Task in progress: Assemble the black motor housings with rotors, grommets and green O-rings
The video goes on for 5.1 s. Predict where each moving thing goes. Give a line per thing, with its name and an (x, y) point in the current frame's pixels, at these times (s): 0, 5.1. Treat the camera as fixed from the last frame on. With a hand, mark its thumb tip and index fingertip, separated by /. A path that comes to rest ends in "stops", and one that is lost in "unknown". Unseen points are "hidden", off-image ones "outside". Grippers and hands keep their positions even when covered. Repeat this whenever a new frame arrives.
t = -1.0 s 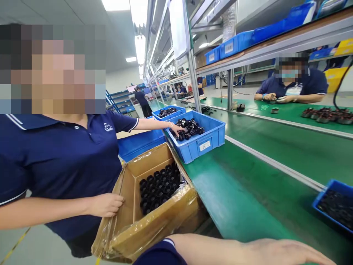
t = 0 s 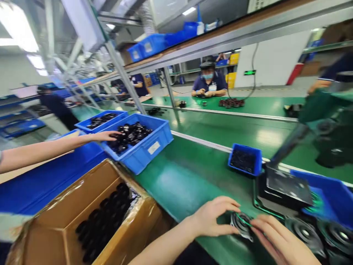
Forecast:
black motor housing: (240, 225) (243, 234)
black rotor with round cap: (242, 222) (246, 235)
left hand: (242, 238)/(241, 211) (251, 263)/(242, 208)
right hand: (264, 241)/(252, 226) outside

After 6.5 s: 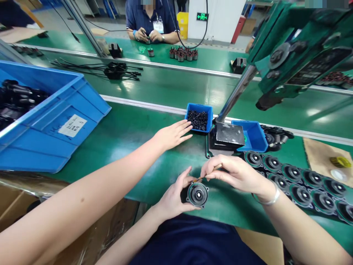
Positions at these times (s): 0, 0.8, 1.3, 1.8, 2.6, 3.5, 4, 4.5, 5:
black motor housing: (196, 194) (197, 194) (199, 190) (200, 192) (200, 188) (200, 187) (200, 187) (200, 187) (200, 175)
black rotor with round cap: (198, 194) (198, 194) (201, 188) (202, 189) (202, 187) (201, 186) (201, 186) (201, 186) (201, 173)
small wooden-handled brush: (208, 174) (216, 180) (226, 219) (202, 209) (197, 206) (234, 193) (230, 189) (227, 185) (287, 198)
small blue bin of black grommets: (199, 119) (199, 119) (199, 119) (199, 119) (199, 119) (199, 119) (157, 129) (120, 124) (122, 125)
left hand: (199, 209)/(190, 167) (201, 209)/(192, 169) (207, 200)/(188, 170) (205, 197)/(186, 171) (194, 179)/(184, 168) (180, 136)/(173, 126) (141, 129)/(144, 129) (104, 128)/(100, 124) (201, 185)/(205, 155)
right hand: (209, 177)/(206, 175) (217, 184)/(214, 182) (219, 222)/(222, 222) (207, 233)/(199, 228) (200, 231)/(196, 226) (249, 216)/(240, 213) unknown

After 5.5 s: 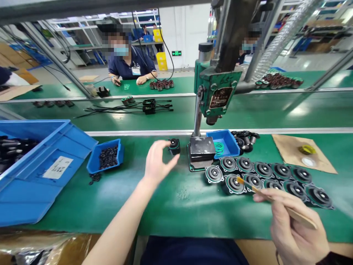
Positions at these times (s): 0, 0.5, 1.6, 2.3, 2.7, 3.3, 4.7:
small wooden-handled brush: (273, 201) (246, 184) (198, 184) (203, 229) (187, 231) (202, 226) hidden
black motor housing with rotor: (213, 174) (199, 187) (192, 205) (195, 207) (194, 206) (195, 206) (169, 139)
left hand: (178, 155)/(172, 142) (202, 201)/(202, 169) (195, 222)/(186, 181) (201, 217)/(181, 188) (191, 209)/(179, 187) (199, 218)/(187, 183) (176, 144)/(177, 125)
right hand: (269, 203)/(271, 198) (249, 188)/(250, 183) (199, 187)/(197, 187) (203, 241)/(201, 237) (187, 252)/(181, 239) (214, 259)/(203, 250) unknown

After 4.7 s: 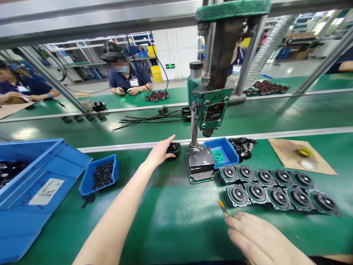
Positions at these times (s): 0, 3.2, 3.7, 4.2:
small wooden-handled brush: hidden (332, 154) (326, 164) (274, 177)
black motor housing with rotor: (237, 195) hidden hidden (199, 210)

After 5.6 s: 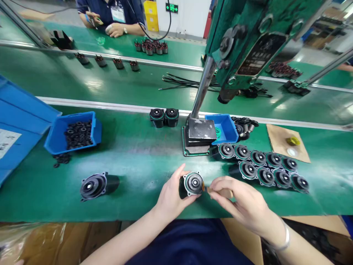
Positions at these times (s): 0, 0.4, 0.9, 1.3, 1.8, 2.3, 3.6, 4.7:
small wooden-handled brush: (218, 191) (215, 195) (187, 199) (200, 210) (219, 186) (242, 183) (211, 170) (218, 214)
black motor housing with rotor: (192, 184) (193, 187) (193, 185) (194, 185) (169, 168) (141, 116) stops
black motor housing with rotor: (225, 152) (225, 152) (225, 152) (225, 152) (225, 152) (225, 152) (191, 187) (195, 191)
left hand: (196, 193)/(184, 164) (199, 195)/(184, 168) (193, 189)/(182, 167) (199, 196)/(185, 165) (167, 178)/(174, 155) (138, 122)/(140, 99) (196, 204)/(189, 163) (199, 201)/(186, 169)
right hand: (214, 197)/(213, 195) (210, 199)/(210, 198) (190, 230)/(181, 219) (206, 244)/(196, 233) (238, 218)/(218, 205) (254, 208)/(242, 200) (215, 172)/(213, 169) (212, 220)/(209, 216)

